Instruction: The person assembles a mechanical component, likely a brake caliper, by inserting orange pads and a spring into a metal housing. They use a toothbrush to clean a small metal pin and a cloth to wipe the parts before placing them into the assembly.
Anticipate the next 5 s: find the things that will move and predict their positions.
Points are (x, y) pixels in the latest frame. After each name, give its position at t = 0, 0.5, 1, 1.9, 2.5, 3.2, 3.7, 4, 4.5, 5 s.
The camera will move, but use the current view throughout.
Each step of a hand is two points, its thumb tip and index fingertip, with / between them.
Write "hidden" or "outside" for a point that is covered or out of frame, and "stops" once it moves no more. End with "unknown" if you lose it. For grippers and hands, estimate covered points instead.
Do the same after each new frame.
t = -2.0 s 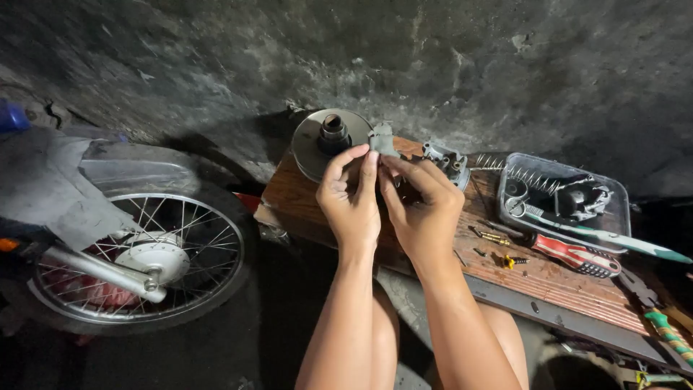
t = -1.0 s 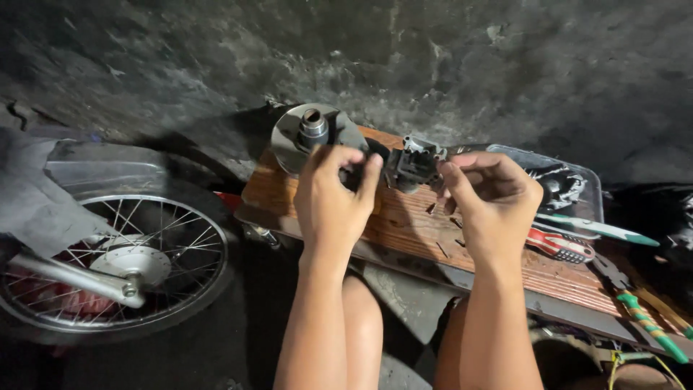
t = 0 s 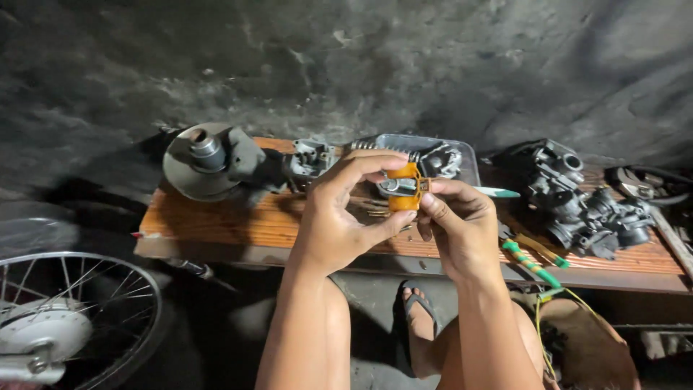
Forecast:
orange carburetor float: (404, 186) (444, 193) (443, 198) (404, 197) (399, 198) (396, 197) (394, 196) (388, 195) (313, 170) (294, 156)
tiny float needle valve: (424, 186) (459, 195) (459, 199) (423, 195) (419, 196) (416, 195) (413, 193) (407, 192) hidden hidden
left hand: (418, 217)/(404, 164) (461, 217)/(459, 170) (460, 220)/(460, 178) (415, 219)/(408, 181) (412, 220)/(405, 181) (407, 219)/(400, 181) (405, 220)/(398, 182) (397, 217)/(389, 179) (326, 189)/(316, 161) (303, 172)/(303, 154)
right hand: (425, 197)/(429, 187) (457, 202)/(462, 194) (459, 205)/(461, 196) (427, 203)/(425, 197) (420, 203)/(423, 184) (417, 205)/(422, 186) (413, 203)/(421, 186) (408, 201)/(414, 186) (374, 193)/(379, 181) (338, 195)/(339, 184)

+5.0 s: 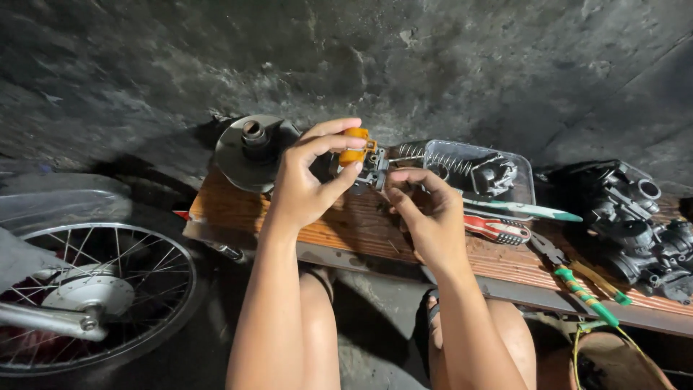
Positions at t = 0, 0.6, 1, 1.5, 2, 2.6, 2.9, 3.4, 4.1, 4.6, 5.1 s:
orange carburetor float: (354, 147) (360, 150) (362, 149) (358, 147) (352, 158) (355, 163) (361, 165) (406, 186) (417, 192) stops
left hand: (361, 165)/(364, 146) (368, 169)/(371, 151) (369, 168)/(372, 150) (367, 165)/(368, 145) (366, 173)/(352, 152) (372, 178)/(356, 159) (378, 180)/(361, 162) (419, 208)/(407, 185) (433, 215)/(420, 187) stops
right hand: (391, 192)/(392, 181) (394, 189)/(396, 176) (394, 191)/(394, 180) (419, 183)/(415, 163) (401, 181)/(403, 171) (407, 173)/(406, 166) (411, 171)/(414, 161) (423, 193)/(435, 184) (426, 200)/(449, 166) (428, 200)/(454, 165) (419, 200)/(447, 171)

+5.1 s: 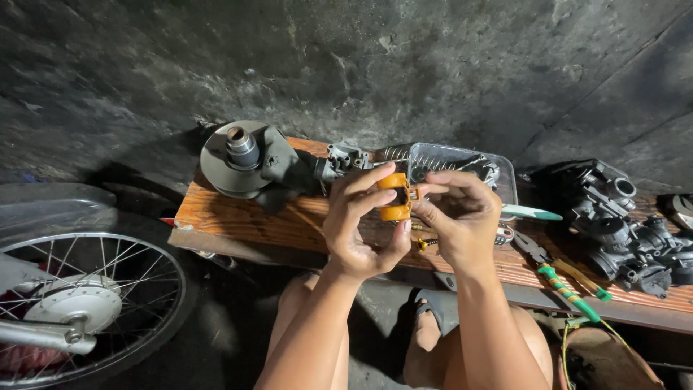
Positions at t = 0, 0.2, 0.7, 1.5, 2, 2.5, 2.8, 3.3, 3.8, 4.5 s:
orange carburetor float: (395, 197) (395, 198) (392, 197) (352, 168) (342, 154) (343, 155) (344, 155) (343, 156) (343, 159) (344, 163)
left hand: (411, 220)/(398, 194) (411, 220)/(400, 196) (406, 218)/(401, 199) (362, 184)/(363, 168) (350, 168)/(352, 153) (351, 168)/(354, 155) (352, 169)/(353, 155) (351, 169)/(352, 157) (349, 172)/(352, 158) (343, 187)/(338, 162)
right hand: (404, 206)/(429, 177) (405, 205)/(431, 176) (401, 206)/(425, 178) (370, 177)/(368, 170) (387, 161)/(358, 151) (381, 166)/(358, 153) (380, 168)/(362, 156) (376, 170)/(360, 157) (402, 170)/(390, 148) (384, 258)/(383, 251)

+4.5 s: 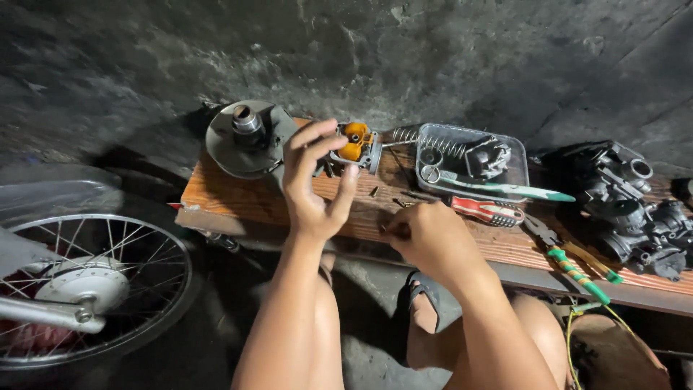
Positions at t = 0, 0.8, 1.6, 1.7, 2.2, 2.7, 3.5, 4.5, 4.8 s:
orange carburetor float: (354, 141) (354, 141) (354, 141) (354, 141) (353, 152) (355, 165) stops
small metal carburetor body: (357, 151) (357, 151) (357, 151) (357, 151) (352, 158) (354, 171) stops
thin metal hinge pin: (383, 229) (398, 212) (397, 178) (397, 170) (385, 167) (381, 162) (380, 159) hidden hidden
left hand: (356, 166)/(350, 141) (394, 212)/(392, 207) (380, 155)/(364, 171) (376, 152)/(351, 121) (368, 185)/(351, 121) (376, 189)/(373, 135) (376, 187)/(380, 147) (371, 190)/(381, 149) (370, 191)/(380, 147)
right hand: (394, 241)/(393, 233) (395, 218)/(402, 191) (399, 175)/(401, 172) (401, 173)/(402, 172) (386, 173)/(390, 168) (386, 170)/(392, 167) (379, 169)/(386, 168) (375, 166)/(381, 169) (374, 165)/(379, 167)

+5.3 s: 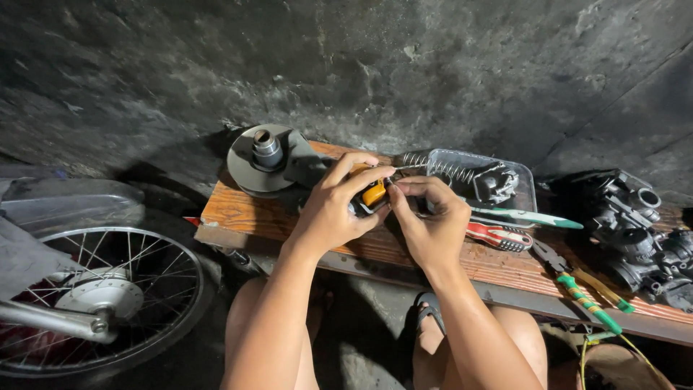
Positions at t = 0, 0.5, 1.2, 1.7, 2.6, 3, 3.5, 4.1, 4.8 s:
orange carburetor float: (370, 188) (372, 189) (373, 190) (372, 188) (368, 186) (371, 191) (373, 193) (379, 191) (383, 206)
small metal carburetor body: (369, 197) (371, 197) (370, 198) (370, 196) (366, 192) (370, 196) (372, 198) (377, 197) (381, 211)
left hand: (386, 210)/(395, 172) (384, 211)/(395, 172) (387, 211)/(397, 172) (388, 209)/(396, 168) (376, 211)/(386, 163) (381, 216)/(386, 170) (385, 212)/(391, 173) (394, 213)/(392, 171) (405, 217)/(389, 184)
right hand: (391, 190)/(396, 192) (392, 188)/(394, 192) (389, 188)/(395, 193) (387, 189)/(396, 194) (389, 200)/(391, 200) (394, 199)/(397, 200) (391, 198)/(399, 195) (398, 194)/(400, 194) (406, 201)/(406, 203)

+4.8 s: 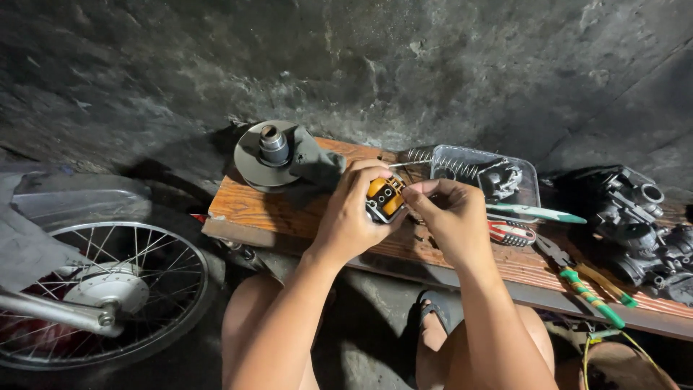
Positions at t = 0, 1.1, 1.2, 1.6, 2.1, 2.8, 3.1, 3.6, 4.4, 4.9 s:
small brass jet: hidden hidden hidden hidden hidden (427, 225) (427, 225) (427, 225) (477, 219) (507, 215)
left hand: (407, 208)/(391, 176) (398, 221)/(386, 184) (396, 221)/(385, 181) (391, 220)/(383, 182) (391, 222)/(386, 183) (388, 206)/(365, 158) (334, 175)/(338, 194) (329, 169)/(340, 195) (385, 199)/(384, 186) (504, 221)/(499, 211)
right hand: (408, 193)/(408, 195) (402, 200)/(401, 199) (399, 200)/(399, 198) (399, 199)/(399, 200) (401, 200)/(400, 201) (421, 261)/(417, 252) (466, 236)/(462, 227) (440, 229)/(439, 229) (457, 230)/(454, 221) (522, 224)/(520, 214)

